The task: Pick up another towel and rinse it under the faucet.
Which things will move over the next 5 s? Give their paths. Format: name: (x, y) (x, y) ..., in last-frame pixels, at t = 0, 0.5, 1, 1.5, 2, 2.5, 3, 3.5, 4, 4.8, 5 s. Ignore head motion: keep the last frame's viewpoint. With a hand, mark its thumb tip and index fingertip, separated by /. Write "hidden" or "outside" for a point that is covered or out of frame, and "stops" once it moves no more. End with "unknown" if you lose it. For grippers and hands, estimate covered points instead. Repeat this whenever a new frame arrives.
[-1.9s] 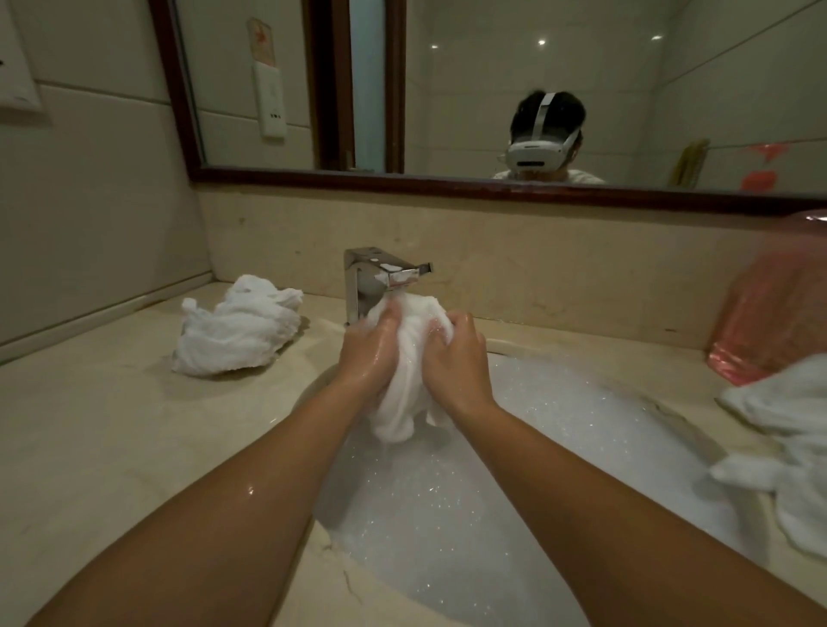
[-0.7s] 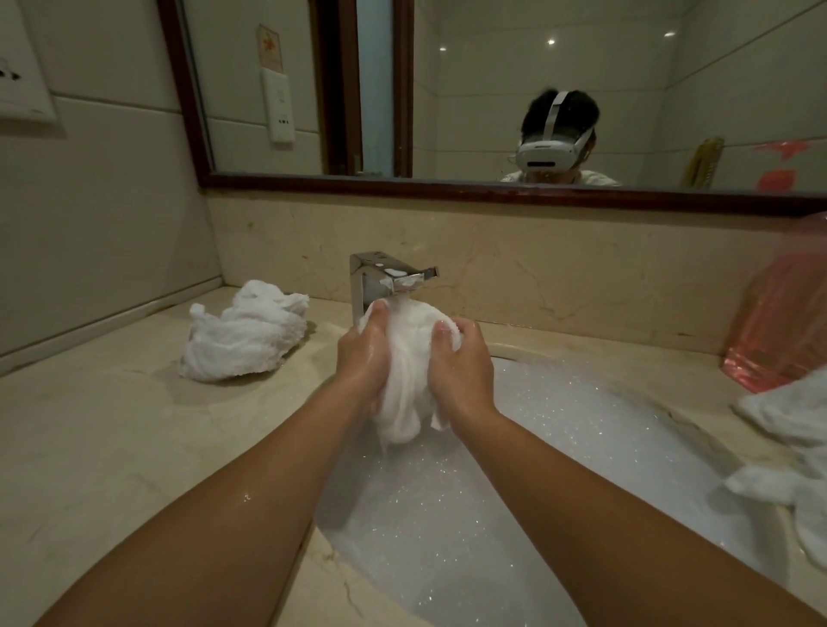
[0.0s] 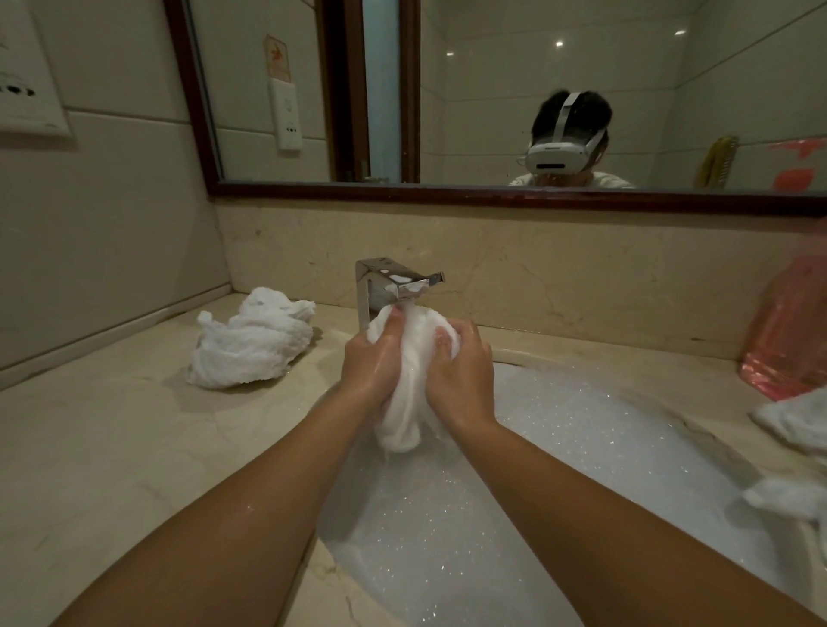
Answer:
wet white towel: (411, 371) (409, 370) (409, 370) (394, 352) (420, 360) (399, 354) (415, 357) (414, 353) (425, 359) (403, 356) (401, 360)
left hand: (394, 304)/(404, 329) (399, 307)/(407, 330) (393, 305)/(403, 326) (350, 295)/(378, 325) (405, 300)/(406, 325) (347, 307)/(386, 327) (368, 300)/(400, 328) (420, 317)/(427, 341) (400, 310)/(415, 313) (365, 296)/(372, 306) (353, 299)/(355, 307)
right hand: (447, 330)/(442, 320) (444, 329)/(439, 316) (444, 325)/(454, 317) (427, 318)/(439, 317) (461, 321)/(453, 328) (427, 317)/(426, 309) (469, 307)/(459, 306) (445, 288)/(427, 307) (470, 308)/(457, 329) (427, 295)/(430, 309) (441, 318)/(430, 323)

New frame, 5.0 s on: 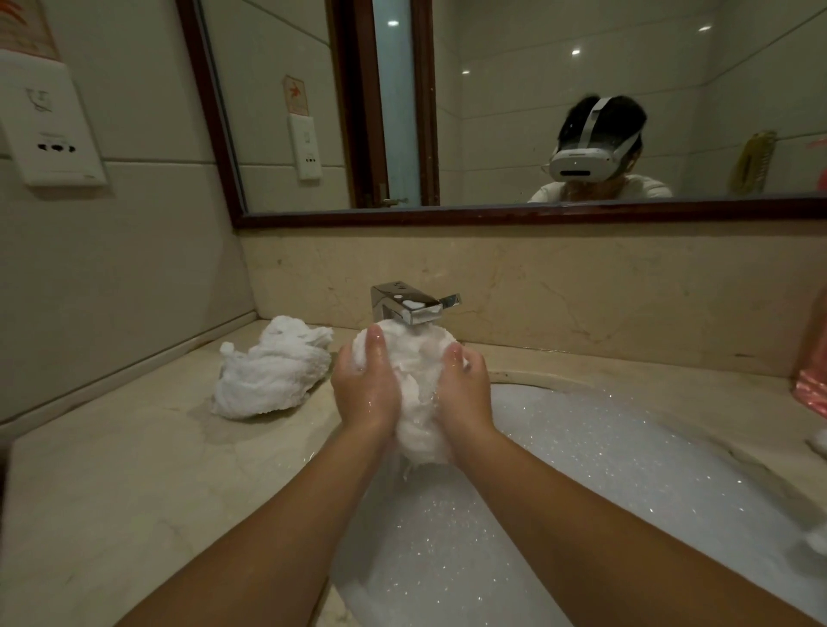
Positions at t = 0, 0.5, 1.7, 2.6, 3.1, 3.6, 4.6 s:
wet white towel: (417, 387) (441, 386) (436, 384) (429, 378) (433, 375) (424, 381) (431, 377)
left hand: (366, 326)/(370, 333) (452, 349)/(438, 356) (410, 326)/(414, 328) (391, 328)/(398, 329) (425, 331)/(424, 336) (402, 331)/(411, 335) (412, 331)/(418, 329)
right hand: (457, 342)/(446, 347) (493, 323)/(481, 343) (467, 326)/(470, 330) (466, 326)/(440, 353) (458, 323)/(466, 333) (446, 330)/(448, 330) (460, 332)/(456, 340)

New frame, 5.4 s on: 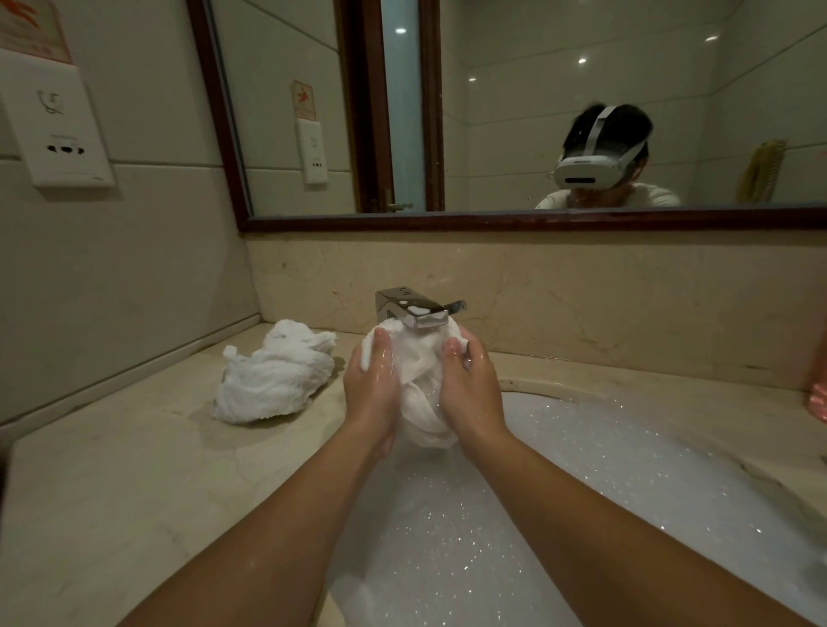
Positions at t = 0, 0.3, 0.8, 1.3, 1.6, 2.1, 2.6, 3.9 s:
wet white towel: (419, 381) (439, 381) (408, 384) (436, 394) (450, 397) (444, 393) (447, 388) (427, 390)
left hand: (383, 326)/(393, 326) (435, 338)/(435, 339) (367, 327)/(368, 337) (407, 321)/(424, 330) (421, 341)/(440, 363) (416, 323)/(432, 348) (425, 329)/(434, 350) (401, 330)/(408, 338)
right hand: (452, 335)/(445, 326) (492, 333)/(477, 337) (450, 341)/(443, 337) (435, 327)/(470, 336) (470, 342)/(470, 353) (460, 347)/(447, 345) (467, 342)/(450, 352) (453, 346)/(455, 332)

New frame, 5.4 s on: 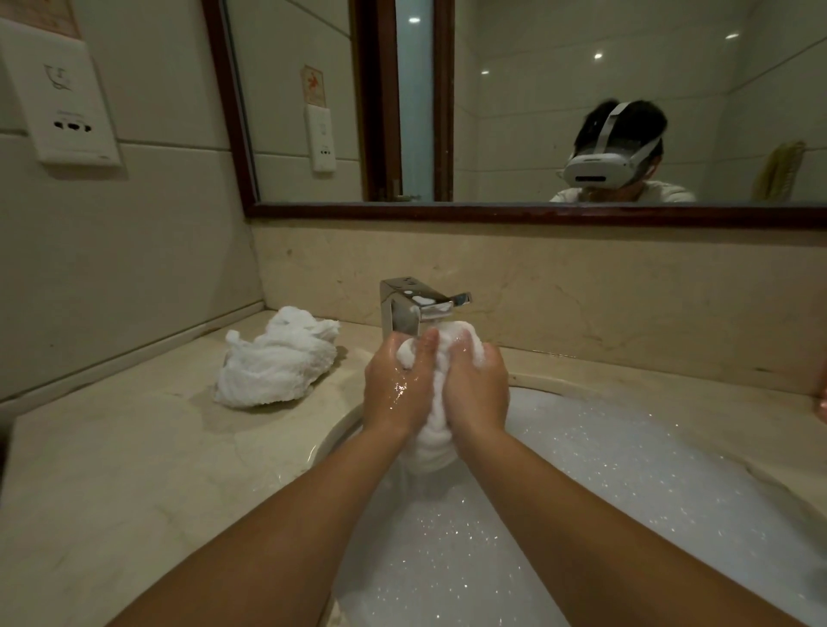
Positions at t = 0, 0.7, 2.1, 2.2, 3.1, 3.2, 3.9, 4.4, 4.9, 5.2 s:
wet white towel: (438, 392) (438, 393) (437, 392) (437, 392) (436, 392) (436, 392) (436, 392) (438, 395) (425, 382) (419, 382)
left hand: (430, 325)/(425, 354) (426, 324)/(429, 347) (425, 323)/(429, 347) (424, 324)/(428, 347) (423, 322)/(428, 347) (423, 322)/(428, 347) (423, 323)/(428, 348) (423, 327)/(435, 347) (402, 318)/(406, 350) (385, 310)/(397, 340)
right hand: (468, 329)/(458, 348) (468, 332)/(458, 345) (468, 331)/(458, 343) (468, 331)/(458, 343) (469, 331)/(459, 344) (469, 331)/(459, 344) (468, 331)/(461, 340) (476, 334)/(460, 336) (459, 331)/(440, 333) (445, 329)/(460, 322)

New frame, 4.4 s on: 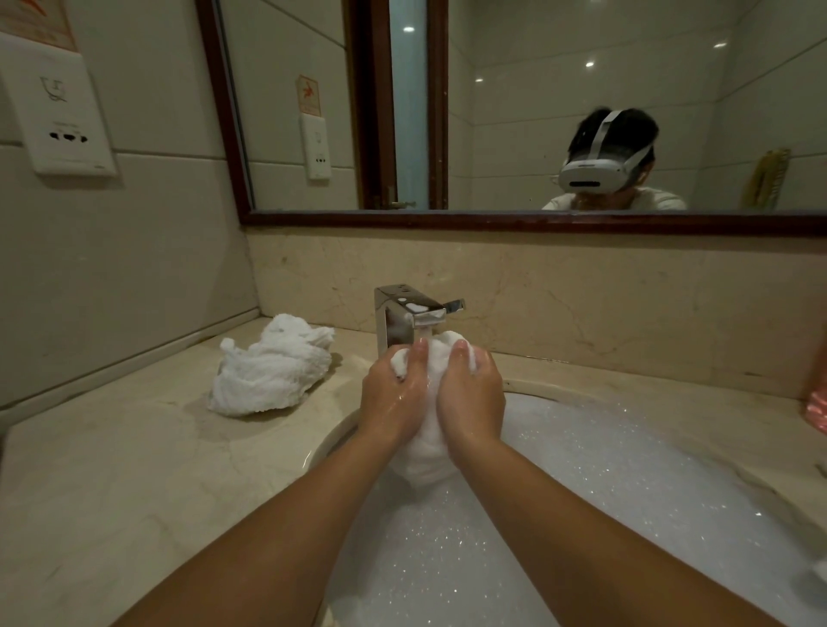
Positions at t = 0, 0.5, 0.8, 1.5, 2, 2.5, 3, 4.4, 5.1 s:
wet white towel: (432, 401) (419, 389) (413, 389) (444, 387) (432, 404) (430, 391) (448, 383) (435, 388) (420, 384)
left hand: (416, 334)/(429, 354) (395, 325)/(399, 357) (379, 318)/(391, 347) (419, 318)/(432, 333) (406, 329)/(427, 354) (406, 320)/(406, 349) (430, 327)/(431, 334) (409, 326)/(413, 347) (407, 320)/(416, 340)
right hand: (469, 340)/(454, 342) (452, 338)/(433, 340) (439, 336)/(453, 329) (472, 333)/(481, 336) (451, 340)/(451, 356) (467, 343)/(454, 345) (497, 339)/(479, 346) (466, 335)/(455, 345) (434, 339)/(434, 345)

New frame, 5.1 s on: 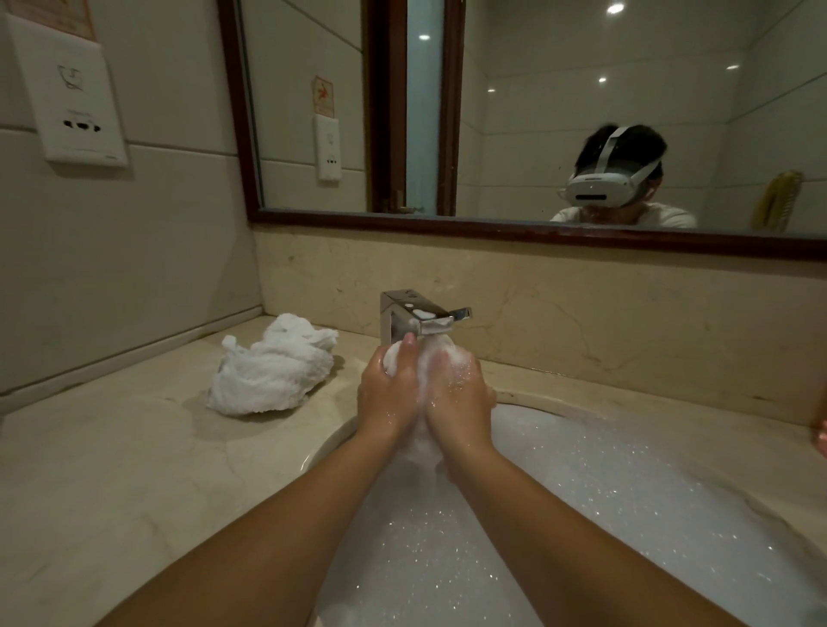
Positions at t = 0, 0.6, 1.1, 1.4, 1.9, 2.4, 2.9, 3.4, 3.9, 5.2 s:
wet white towel: (423, 392) (437, 393) (439, 388) (432, 394) (429, 395) stops
left hand: (413, 326)/(421, 347) (429, 336)/(431, 347) (430, 334)/(435, 347) (413, 327)/(424, 343) (408, 330)/(422, 350) (411, 334)/(416, 353) (412, 332)/(417, 352) (409, 332)/(416, 354) (409, 330)/(417, 353) (417, 337)/(423, 351)
right hand: (439, 347)/(438, 352) (474, 351)/(474, 346) (482, 353)/(477, 357) (471, 351)/(465, 356) (467, 357)/(467, 352) (466, 357)/(463, 355) (466, 358)/(464, 353) (466, 358)/(463, 355) (466, 359)/(465, 354) (456, 349)/(454, 347)

